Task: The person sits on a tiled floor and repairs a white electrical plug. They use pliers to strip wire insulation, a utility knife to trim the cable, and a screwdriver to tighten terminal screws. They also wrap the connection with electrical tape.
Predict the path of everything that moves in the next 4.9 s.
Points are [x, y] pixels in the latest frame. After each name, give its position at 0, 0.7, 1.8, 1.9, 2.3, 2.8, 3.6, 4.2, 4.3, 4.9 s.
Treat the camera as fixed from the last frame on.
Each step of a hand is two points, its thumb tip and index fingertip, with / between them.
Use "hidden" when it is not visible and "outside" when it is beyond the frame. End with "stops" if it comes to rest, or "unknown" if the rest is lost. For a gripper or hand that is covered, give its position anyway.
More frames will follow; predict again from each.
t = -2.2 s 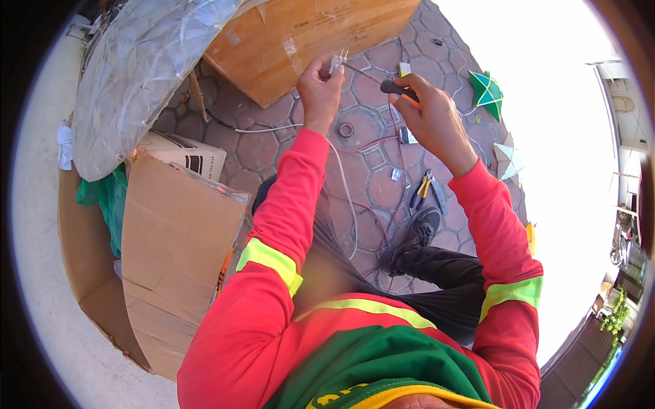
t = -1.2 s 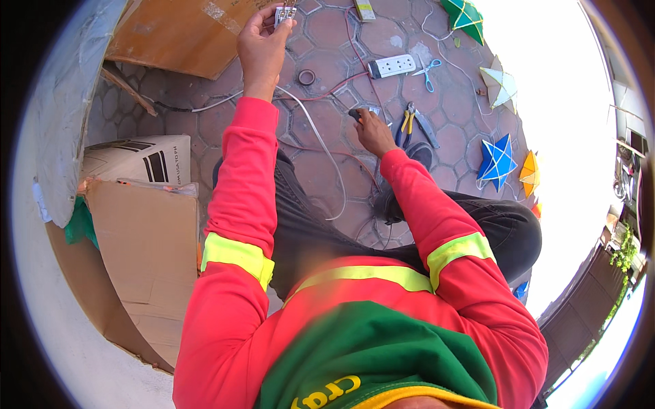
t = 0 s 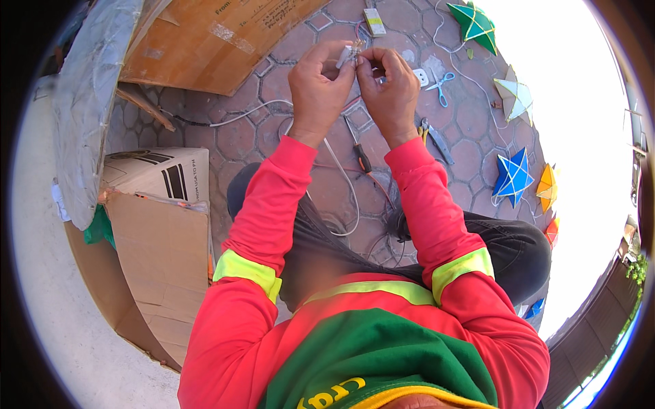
white electrical plug with cord: [349, 55] [329, 51] [303, 53] [302, 52] [312, 48] [314, 40] [290, 37] [296, 36] stops
yellow and blue pliers: [423, 133] [423, 133] [423, 133] [423, 133] [423, 133] [426, 122] [325, 71] [334, 60] [334, 59] [332, 54]
left hand: [351, 63]/[351, 46] [333, 56]/[330, 43] [307, 54]/[300, 41] [306, 53]/[300, 41] [318, 52]/[311, 39] [319, 46]/[315, 34] [296, 41]/[289, 30] [302, 42]/[298, 28] stops
right hand: [362, 60]/[367, 54] [412, 130]/[437, 119] [427, 140]/[439, 137] [428, 139]/[439, 135] [432, 136]/[444, 133] [429, 123]/[432, 125] [336, 94]/[333, 76] [353, 86]/[350, 61] [353, 86]/[350, 60] [353, 79]/[349, 54]

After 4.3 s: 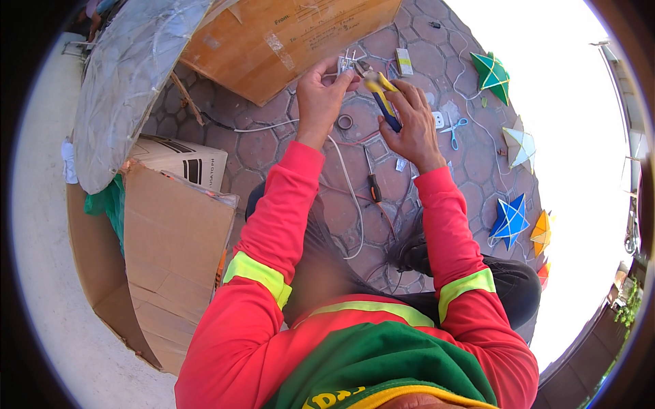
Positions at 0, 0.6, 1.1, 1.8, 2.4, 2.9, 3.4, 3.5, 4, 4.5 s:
yellow and blue pliers: [381, 92] [380, 86] [373, 80] [360, 87] [359, 80] [358, 76] [367, 85] [372, 85] [433, 185] [423, 185]
right hand: [386, 119]/[388, 95] [387, 112]/[388, 90] [379, 99]/[392, 77] [365, 102]/[370, 77] [372, 98]/[376, 62] [381, 93]/[373, 59] [371, 100]/[369, 82] [374, 100]/[371, 88] [421, 188]/[438, 182] [414, 185]/[431, 176]

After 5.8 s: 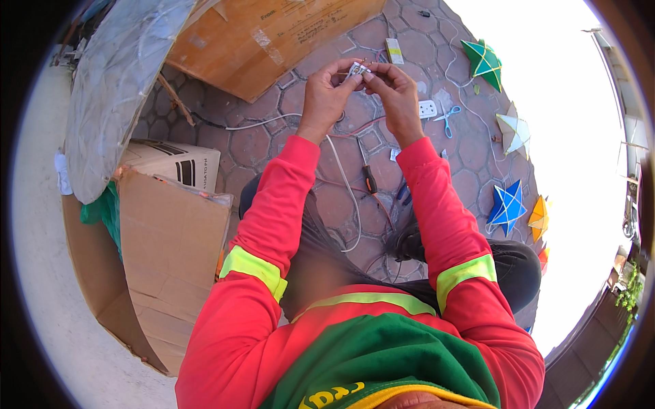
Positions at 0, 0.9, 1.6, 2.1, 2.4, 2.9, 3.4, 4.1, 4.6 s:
white electrical plug with cord: [358, 71] [362, 56] [352, 61] [346, 56] [343, 52] [342, 51] [344, 53] [347, 56] [343, 64]
left hand: [360, 76]/[362, 64] [358, 75]/[360, 60] [347, 62]/[354, 60] [339, 57]/[346, 50] [338, 56]/[341, 42] [337, 55]/[338, 40] [343, 60]/[343, 44] [346, 60]/[346, 45] [352, 64]/[350, 55]
right hand: [367, 75]/[365, 67] [376, 62]/[372, 55] [352, 96]/[361, 85] [345, 103]/[355, 91] [347, 95]/[362, 91] [363, 85]/[365, 81] [362, 78]/[359, 78] [365, 78]/[361, 69] [366, 73]/[365, 68]

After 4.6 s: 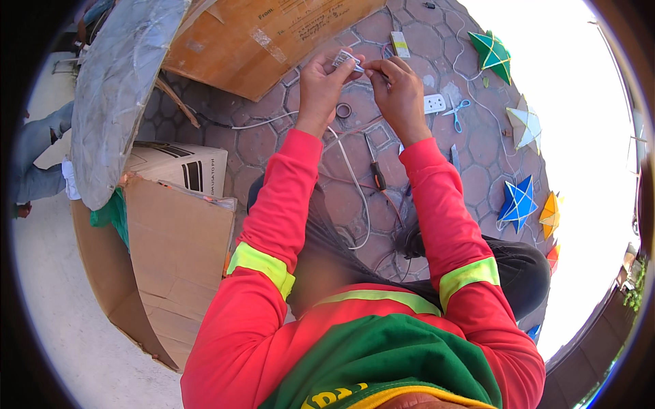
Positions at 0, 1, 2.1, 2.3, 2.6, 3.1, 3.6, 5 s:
white electrical plug with cord: [345, 60] [351, 65] [355, 62] [354, 62] [355, 64] [358, 67] [357, 62] [349, 56]
right hand: [369, 69]/[368, 64] [377, 70]/[371, 63] [376, 70]/[381, 59] [377, 71]/[380, 61] [377, 68]/[378, 62] [377, 70]/[382, 66] [379, 74]/[380, 71] [451, 162]/[464, 159]

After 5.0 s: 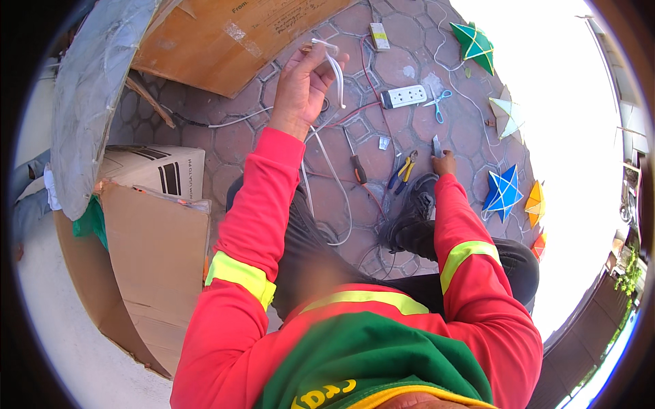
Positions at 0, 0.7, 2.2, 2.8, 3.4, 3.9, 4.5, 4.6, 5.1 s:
white electrical plug with cord: [324, 47] [328, 42] [325, 43] [318, 43] [320, 41] [315, 37] stops
gray utility knife: [437, 149] [407, 80] [362, 62] [350, 61] [363, 60] [348, 53] [358, 59] [357, 59] [352, 57]
left hand: [318, 47]/[321, 45] [324, 42]/[320, 40] [318, 45]/[317, 44] [312, 46]/[307, 45] [314, 45]/[309, 43] [307, 40]/[304, 39] [309, 40]/[305, 43] stops
right hand: [433, 154]/[446, 150] [393, 87]/[393, 78] [356, 66]/[370, 55] [349, 70]/[366, 47] [352, 69]/[368, 51] [346, 66]/[364, 40] [356, 65]/[358, 48] stops

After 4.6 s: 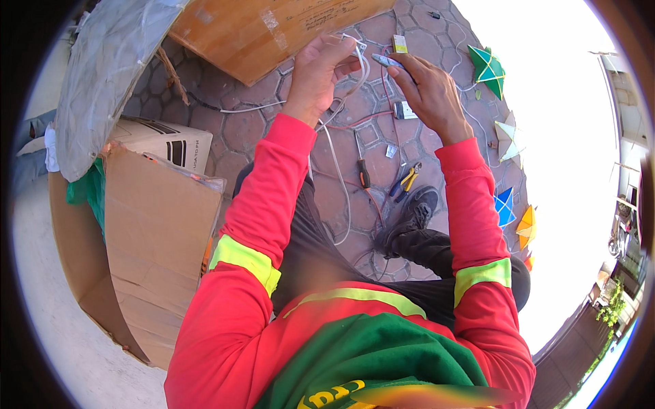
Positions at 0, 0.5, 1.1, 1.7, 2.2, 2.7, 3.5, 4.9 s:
gray utility knife: [394, 66] [390, 63] [389, 64] [382, 64] [387, 65] [388, 67] [377, 61] [378, 62]
right hand: [387, 72]/[391, 57] [384, 69]/[391, 59] [386, 73]/[384, 54] [379, 73]/[389, 73] [384, 70]/[389, 56] [382, 76]/[388, 55] [378, 72]/[385, 46] [379, 71]/[387, 46]

